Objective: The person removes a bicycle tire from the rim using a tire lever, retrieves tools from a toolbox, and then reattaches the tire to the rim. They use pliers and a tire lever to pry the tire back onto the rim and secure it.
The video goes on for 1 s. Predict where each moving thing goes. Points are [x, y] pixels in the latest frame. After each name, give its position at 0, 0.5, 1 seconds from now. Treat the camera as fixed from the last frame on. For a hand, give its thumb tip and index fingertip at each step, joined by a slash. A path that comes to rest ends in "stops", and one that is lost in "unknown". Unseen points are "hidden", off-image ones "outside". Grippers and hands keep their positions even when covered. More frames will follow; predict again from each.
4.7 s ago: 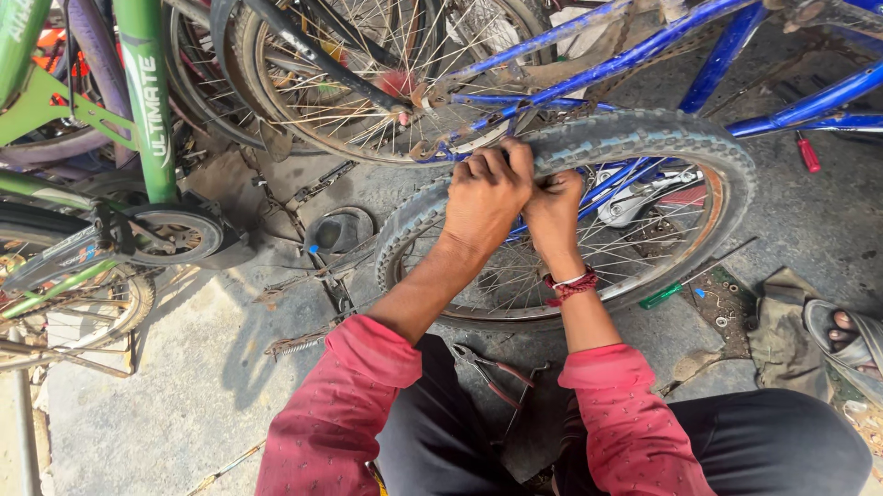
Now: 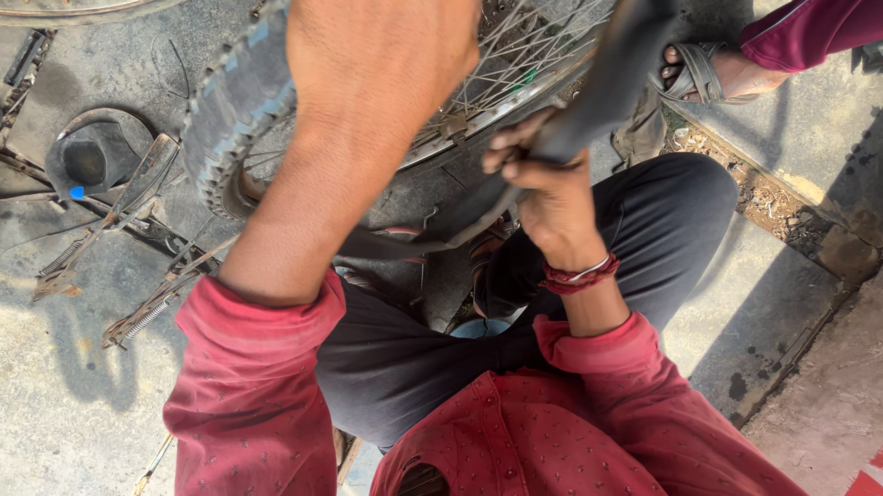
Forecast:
bicycle wheel with knobby tire: [462, 76] [439, 49] [412, 19]
black rubber inner tube: [531, 158] [527, 182] [446, 103]
right hand: [519, 180]/[535, 144] [510, 198]/[522, 149] [494, 83]/[512, 71]

